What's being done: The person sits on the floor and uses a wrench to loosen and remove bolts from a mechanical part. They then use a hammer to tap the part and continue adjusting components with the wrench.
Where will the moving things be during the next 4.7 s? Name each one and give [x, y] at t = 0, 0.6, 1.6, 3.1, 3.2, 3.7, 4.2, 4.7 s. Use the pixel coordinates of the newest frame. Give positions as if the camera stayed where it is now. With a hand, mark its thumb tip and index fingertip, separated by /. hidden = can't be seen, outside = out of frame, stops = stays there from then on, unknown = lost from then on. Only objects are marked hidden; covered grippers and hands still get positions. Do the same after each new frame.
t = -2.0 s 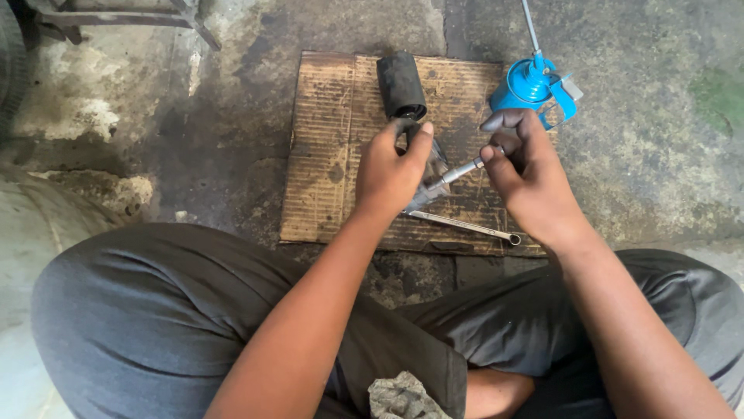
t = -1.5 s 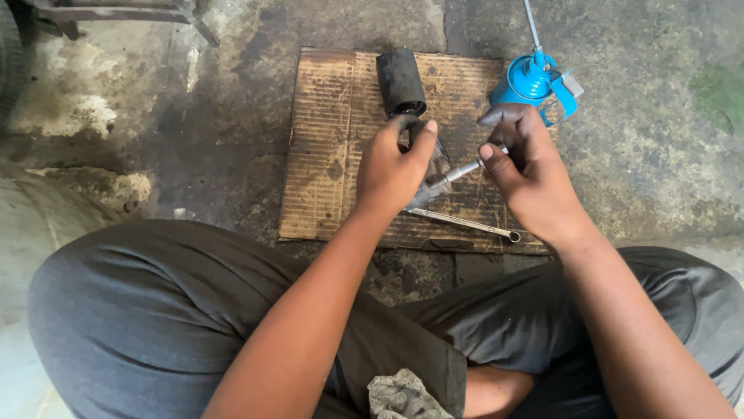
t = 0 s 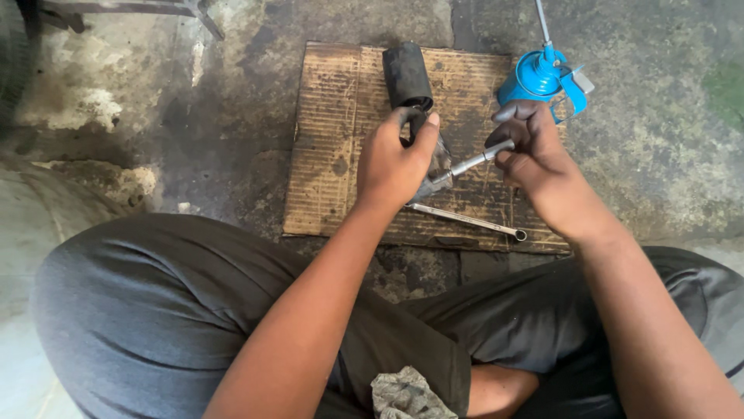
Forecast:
silver deep socket: [479, 159] [478, 165] [476, 163] [498, 138] [532, 133] hidden hidden hidden
short dark bolt: hidden hidden hidden [451, 164] [451, 164] [450, 171] [451, 173] [557, 140]
right hand: [504, 153]/[503, 114] [504, 141]/[481, 148] [496, 140]/[482, 155] [545, 113]/[514, 107] [584, 99]/[560, 92] [452, 165]/[462, 184] [450, 160]/[450, 175] [556, 136]/[564, 136]

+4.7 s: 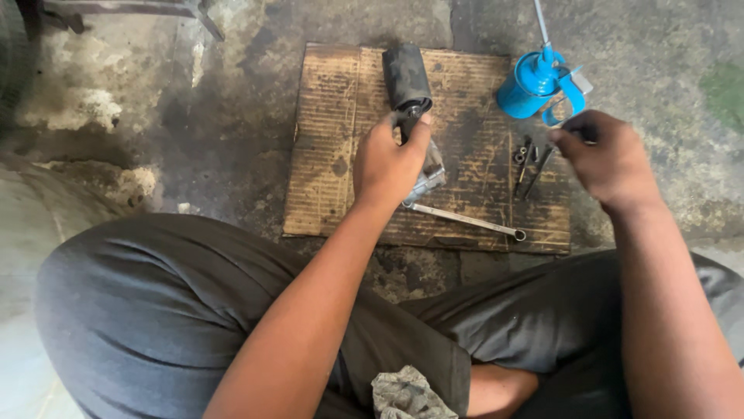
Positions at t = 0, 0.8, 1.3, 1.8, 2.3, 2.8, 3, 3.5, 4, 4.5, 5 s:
grey metal starter motor housing: [425, 163] [427, 164] [427, 162] [444, 177] [448, 170] [444, 169] [444, 171] [459, 162] [436, 147] [424, 148] [399, 148]
short dark bolt: [556, 140] [549, 155] [548, 153] [543, 147] stops
left hand: [429, 119]/[414, 123] [425, 121]/[408, 121] [425, 119]/[408, 123] [430, 109]/[438, 126] [443, 107]/[448, 136] [437, 106]/[427, 144] [439, 103]/[424, 152] [443, 103]/[422, 120] [434, 100]/[433, 106] [433, 104]/[413, 110] [391, 102]/[388, 112]
right hand: [555, 136]/[562, 136] [558, 145]/[553, 147] [538, 157]/[557, 140] [467, 146]/[466, 151] [451, 170]/[467, 139] [450, 171]/[475, 137] [451, 167]/[467, 145] [499, 136]/[484, 151] [476, 143]/[441, 179] [452, 147]/[441, 179] [474, 151]/[465, 135]

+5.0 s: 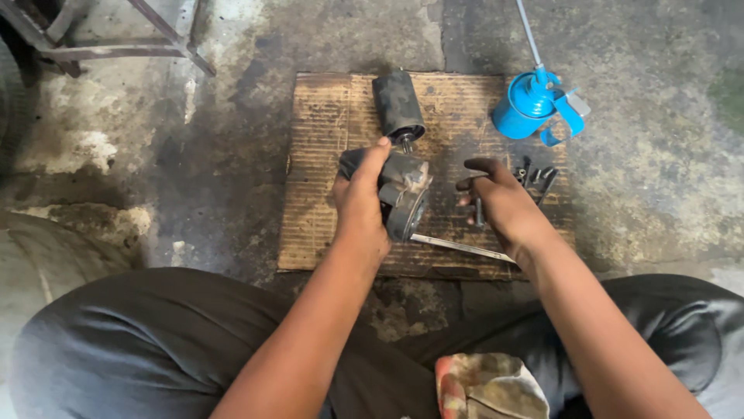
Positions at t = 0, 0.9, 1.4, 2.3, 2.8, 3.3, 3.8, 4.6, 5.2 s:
grey metal starter motor housing: [393, 190] [357, 175] [358, 175] [374, 183] [378, 177] [364, 168] [361, 177] [391, 194] [418, 211]
silver ring wrench: [463, 248] [468, 199] [495, 143] [451, 208] [607, 113] [429, 208] [503, 162] [471, 221] [448, 262]
silver deep socket: [479, 211] [402, 207] [402, 207] [402, 207] [402, 207] [402, 207] [402, 207] hidden hidden
left hand: [381, 144]/[380, 152] [343, 131]/[328, 141] [341, 136]/[327, 142] [372, 147]/[358, 131] [385, 144]/[361, 128] [373, 139]/[348, 135] [342, 143]/[331, 146] [376, 155]/[371, 154] [414, 173]/[409, 165]
right hand: [475, 183]/[466, 164] [502, 227]/[508, 216] [491, 209]/[493, 222] [490, 247]/[485, 255] [582, 199]/[564, 231] [480, 240]/[476, 261] [506, 209]/[518, 223] [431, 209]/[402, 207] [459, 225]/[420, 202]

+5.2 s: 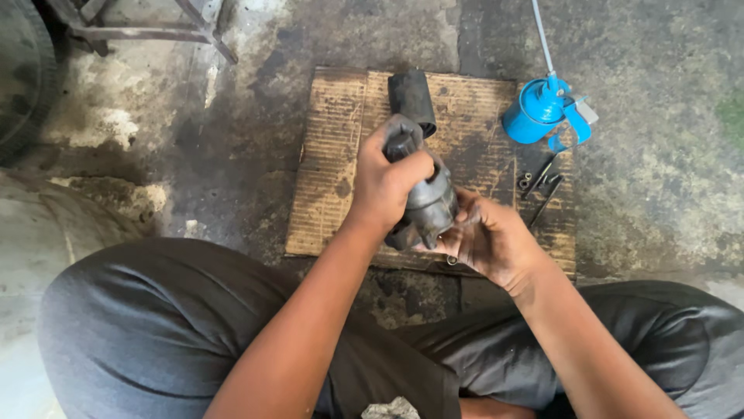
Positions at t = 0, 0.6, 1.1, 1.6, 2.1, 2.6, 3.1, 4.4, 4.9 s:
grey metal starter motor housing: [423, 196] [424, 200] [396, 183] [415, 195] [408, 196] [424, 195] [439, 203] [483, 206] [478, 213]
left hand: [422, 158]/[417, 150] [427, 164]/[426, 149] [348, 136]/[363, 144] [371, 147]/[382, 161] [363, 148]/[379, 158] [380, 137]/[399, 141] [408, 139]/[443, 142] [470, 207]/[461, 177] [446, 167]/[457, 168]
right hand: [462, 211]/[426, 189] [468, 218]/[433, 191] [398, 253]/[458, 149] [406, 242]/[439, 183] [414, 261]/[445, 199] [493, 181]/[439, 177] [486, 190]/[451, 181] [525, 219]/[526, 171] [565, 207]/[520, 165]

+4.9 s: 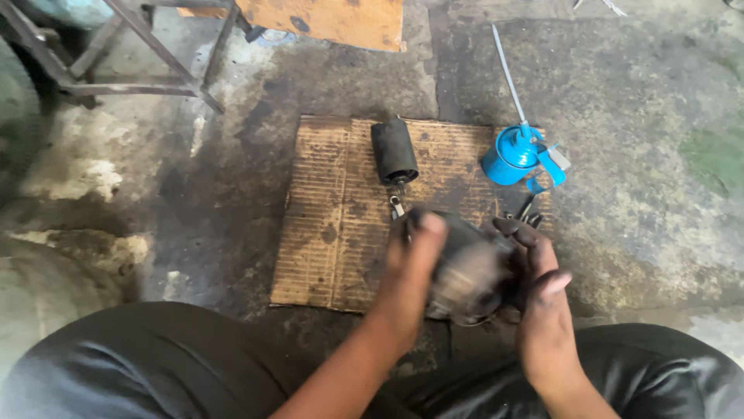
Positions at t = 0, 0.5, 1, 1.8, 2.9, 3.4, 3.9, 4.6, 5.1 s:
grey metal starter motor housing: [465, 270] [427, 243] [424, 237] [444, 235] [468, 262] [469, 273] [376, 241] [366, 235] [347, 233]
left hand: [432, 223]/[443, 219] [380, 201]/[424, 202] [373, 194]/[416, 196] [457, 276]/[451, 171] [432, 240]/[422, 247] [424, 267]/[421, 258] [366, 267]/[370, 266] [328, 231]/[282, 217] [341, 201]/[333, 141]
right hand: [553, 274]/[505, 219] [458, 267]/[462, 229] [455, 255]/[447, 249] [450, 247]/[433, 242] [491, 224]/[469, 236] [522, 217]/[476, 226] [382, 191]/[377, 193] [377, 252]/[370, 200] [406, 249]/[414, 237]

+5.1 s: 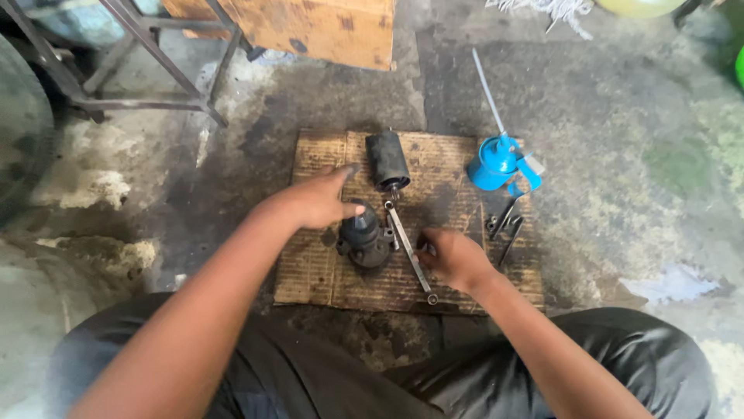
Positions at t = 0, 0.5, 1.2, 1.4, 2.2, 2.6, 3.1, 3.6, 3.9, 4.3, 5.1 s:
grey metal starter motor housing: [365, 239] [377, 239] [380, 244] [380, 245] [379, 244] [379, 245] stops
silver ring wrench: [409, 250] [430, 218] [434, 224] [434, 224] [434, 224] [434, 224] [434, 224] [442, 253] [458, 237] [446, 239] [455, 229]
silver deep socket: [394, 234] [394, 234] [424, 233] [427, 226] [407, 238] stops
left hand: [362, 210]/[354, 159] [378, 234]/[375, 201] [380, 241]/[375, 216] [381, 241]/[376, 215] [383, 240]/[379, 212] [383, 241]/[380, 211] [401, 249]/[387, 200] [406, 251]/[388, 200] [401, 208]/[387, 191] [400, 211]/[387, 198] [399, 211]/[384, 198]
right hand: [416, 255]/[423, 245] [430, 246]/[437, 233] [445, 227]/[436, 227] [444, 218]/[435, 225] [400, 246]/[405, 238] [398, 246]/[404, 241] [401, 257]/[399, 250] [438, 241]/[452, 234] [450, 226]/[448, 218] [443, 226]/[432, 226] [467, 242]/[459, 222]

